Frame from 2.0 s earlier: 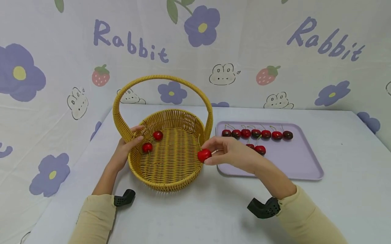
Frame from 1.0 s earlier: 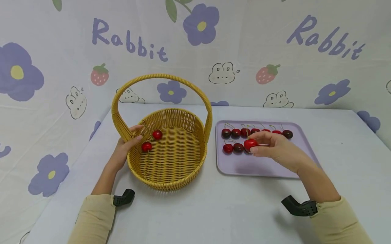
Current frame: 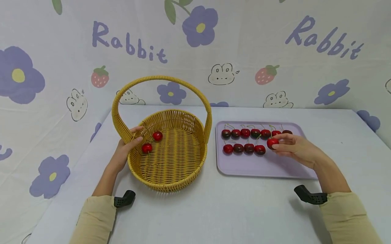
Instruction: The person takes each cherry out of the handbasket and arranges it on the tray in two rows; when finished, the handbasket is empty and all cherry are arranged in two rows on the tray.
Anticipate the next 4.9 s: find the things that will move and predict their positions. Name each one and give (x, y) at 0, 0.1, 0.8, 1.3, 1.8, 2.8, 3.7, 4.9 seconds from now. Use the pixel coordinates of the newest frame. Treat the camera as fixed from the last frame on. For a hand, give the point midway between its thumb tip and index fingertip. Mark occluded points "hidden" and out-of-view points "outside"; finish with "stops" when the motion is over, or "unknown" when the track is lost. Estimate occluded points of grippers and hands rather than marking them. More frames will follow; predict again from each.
red cherry: (272, 143) (273, 144) (271, 150) stops
right hand: (269, 141) (269, 143) (266, 147) (268, 144) (275, 140) (261, 135) (227, 137) (178, 137)

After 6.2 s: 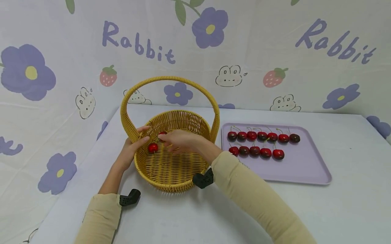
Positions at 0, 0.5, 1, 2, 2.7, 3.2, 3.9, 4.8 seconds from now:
red cherry: (153, 148) (153, 148) (153, 148) (149, 151) (153, 149) (164, 144) (182, 144) (232, 152)
right hand: (167, 137) (164, 133) (159, 134) (155, 148) (156, 145) (165, 141) (183, 142) (230, 149)

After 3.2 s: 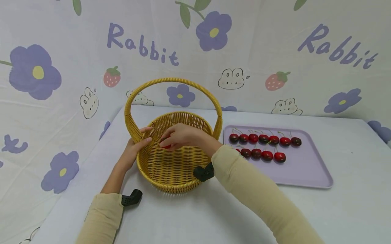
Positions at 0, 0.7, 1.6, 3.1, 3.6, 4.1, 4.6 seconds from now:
red cherry: (166, 144) (184, 145) (235, 154) (294, 159) stops
right hand: (167, 142) (186, 143) (232, 151) (289, 154) (289, 155) (285, 155) (284, 153)

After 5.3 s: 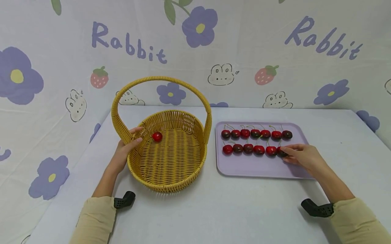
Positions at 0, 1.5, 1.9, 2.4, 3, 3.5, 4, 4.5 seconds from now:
right hand: (277, 146) (288, 137) (282, 129) (256, 131) (227, 130) (204, 131) (184, 131) (176, 127)

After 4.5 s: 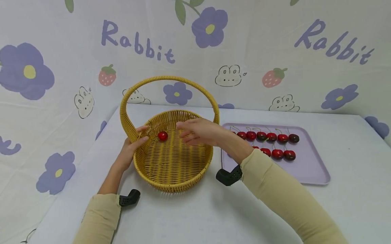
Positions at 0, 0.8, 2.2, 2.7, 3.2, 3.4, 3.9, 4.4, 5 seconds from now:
red cherry: (162, 136) (162, 136) (162, 136) (157, 132) (151, 137) (152, 139) (153, 135) (165, 131) (175, 139)
right hand: (183, 127) (177, 126) (169, 129) (166, 129) (157, 133) (155, 134) (157, 132) (167, 128) (178, 135)

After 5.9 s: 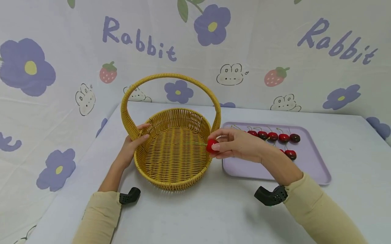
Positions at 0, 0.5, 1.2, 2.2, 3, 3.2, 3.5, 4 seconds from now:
red cherry: (213, 146) (239, 154) (284, 153) (304, 155) stops
left hand: (156, 129) (156, 129) (156, 129) (157, 129) (157, 129) (157, 129) (157, 129) (137, 118)
right hand: (212, 142) (237, 149) (280, 147) (296, 150) (294, 149) (296, 148) (304, 146) unknown

